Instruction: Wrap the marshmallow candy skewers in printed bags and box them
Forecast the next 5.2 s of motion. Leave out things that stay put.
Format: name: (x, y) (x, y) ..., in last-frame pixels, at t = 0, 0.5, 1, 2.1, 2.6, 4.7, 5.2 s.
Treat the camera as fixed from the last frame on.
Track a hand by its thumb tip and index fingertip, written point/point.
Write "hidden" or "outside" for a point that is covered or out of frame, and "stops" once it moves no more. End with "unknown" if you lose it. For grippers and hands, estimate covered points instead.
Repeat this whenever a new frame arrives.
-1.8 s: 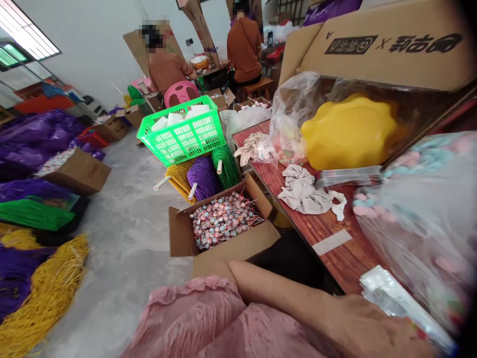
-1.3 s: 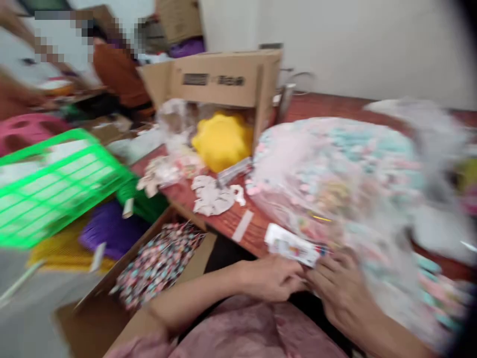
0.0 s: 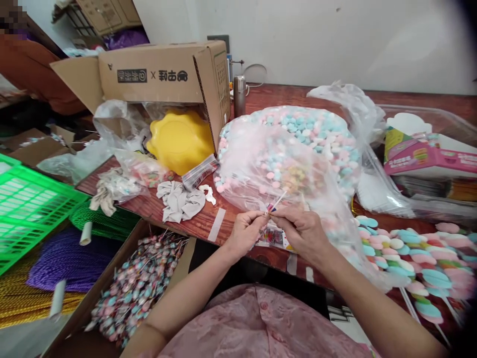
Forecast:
wrapped marshmallow skewer: (265, 217) (269, 222) (269, 223) (270, 234) (256, 283) hidden (220, 251)
gold twist tie: hidden (270, 214) (269, 216) (269, 230) (276, 284) hidden hidden
left hand: (270, 215)/(269, 225) (271, 223)/(277, 229) (268, 225)/(275, 233) (274, 237)/(271, 249) (273, 279)/(276, 280) unknown
right hand: (277, 216)/(270, 219) (276, 224)/(274, 230) (277, 225)/(268, 227) (271, 243)/(270, 246) (293, 284)/(274, 280) unknown

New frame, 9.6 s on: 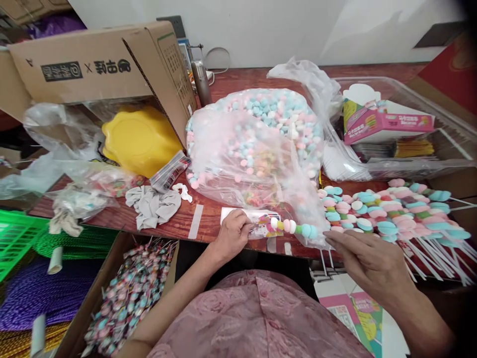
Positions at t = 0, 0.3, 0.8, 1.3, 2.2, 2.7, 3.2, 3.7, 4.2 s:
marshmallow skewer with blue end: (291, 228) (289, 223) (286, 231) (275, 231) (272, 232) (268, 249) (265, 240) (267, 240) (267, 237)
printed clear candy bag: (262, 228) (262, 227) (261, 229) (262, 233) (262, 233) (259, 244) (259, 240) (261, 240) (264, 239)
left hand: (251, 223)/(251, 231) (254, 226)/(253, 229) (254, 227)/(252, 230) (253, 230)/(255, 233) (253, 235)/(250, 230) (274, 264)/(263, 251) (265, 252)/(259, 238) (268, 259)/(263, 245) (258, 247)/(272, 222)
right hand: (339, 241)/(327, 236) (330, 238)/(322, 232) (329, 244)/(317, 238) (315, 234)/(301, 232) (314, 238)/(304, 242) (318, 252)/(297, 256) (311, 238)/(295, 245) (307, 237)/(297, 238) (304, 236)/(289, 242)

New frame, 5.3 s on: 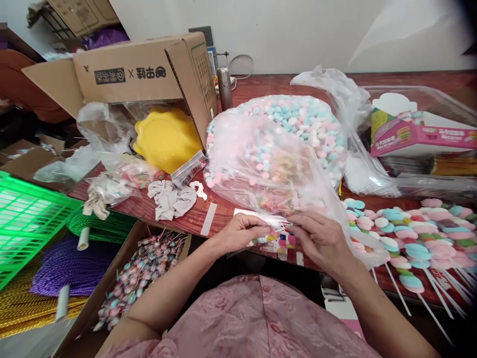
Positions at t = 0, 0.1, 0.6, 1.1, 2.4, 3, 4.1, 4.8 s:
marshmallow skewer with blue end: (267, 238) (262, 243) (266, 239) (278, 267) hidden (244, 244) (256, 242) (242, 268)
printed clear candy bag: (268, 239) (265, 243) (268, 239) (279, 271) (286, 238) (244, 244) (256, 242) (242, 268)
gold twist tie: hidden hidden hidden hidden hidden hidden (258, 220) (268, 258)
left hand: (275, 234)/(274, 238) (277, 235)/(273, 241) (270, 220)/(274, 226) (282, 236)/(284, 244) (282, 254)/(279, 263) (259, 226)/(261, 234) (263, 225)/(261, 239) (264, 265)/(264, 267)
right hand: (289, 228)/(282, 228) (285, 229)/(280, 233) (274, 229)/(271, 227) (280, 227)/(273, 227) (304, 251)/(296, 256) (282, 193)/(281, 198) (271, 233)/(268, 232) (281, 268)/(266, 270)

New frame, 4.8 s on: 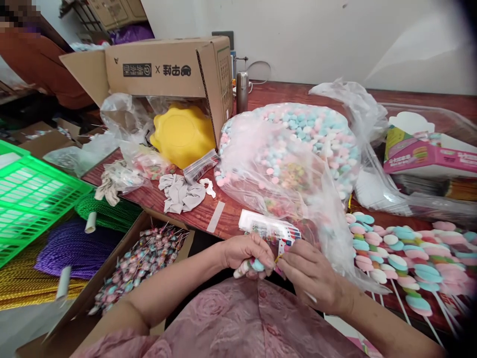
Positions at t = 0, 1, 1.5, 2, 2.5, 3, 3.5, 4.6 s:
marshmallow skewer with blue end: (250, 266) (280, 218) (264, 231) (214, 236) hidden hidden hidden hidden
printed clear candy bag: (250, 266) (280, 218) (264, 231) (214, 236) hidden hidden hidden hidden
printed clear candy bag: hidden hidden hidden hidden (281, 230) (283, 227) (280, 228) (271, 224)
left hand: (273, 266)/(271, 269) (275, 238)/(274, 238) (284, 230)/(280, 199) (207, 265)/(212, 222) (260, 251)/(267, 244) (262, 235)/(279, 230) (266, 231)/(270, 234) (261, 222)/(259, 225)
right hand: (290, 271)/(275, 271) (292, 223)/(289, 232) (278, 234)/(282, 245) (207, 268)/(205, 274) (275, 257)/(265, 258) (394, 272)/(385, 271) (379, 283)/(373, 265) (340, 255)/(333, 252)

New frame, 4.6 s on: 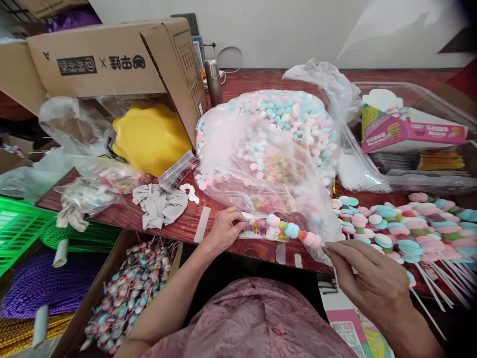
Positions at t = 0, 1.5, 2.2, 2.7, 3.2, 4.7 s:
marshmallow skewer with pink end: (293, 231) (275, 254) (273, 259) (259, 275) (277, 259) (273, 269)
printed clear candy bag: (258, 229) (272, 258) (280, 267) (264, 290) (300, 267) (286, 271)
left hand: (250, 224)/(248, 228) (283, 276)/(271, 256) (286, 284)/(287, 263) (283, 254)/(278, 257) (273, 237)/(271, 251) (287, 253)/(281, 270)
right hand: (330, 250)/(324, 248) (318, 263)/(302, 267) (276, 259)/(276, 261) (287, 246)/(276, 243) (287, 241)/(279, 252) unknown

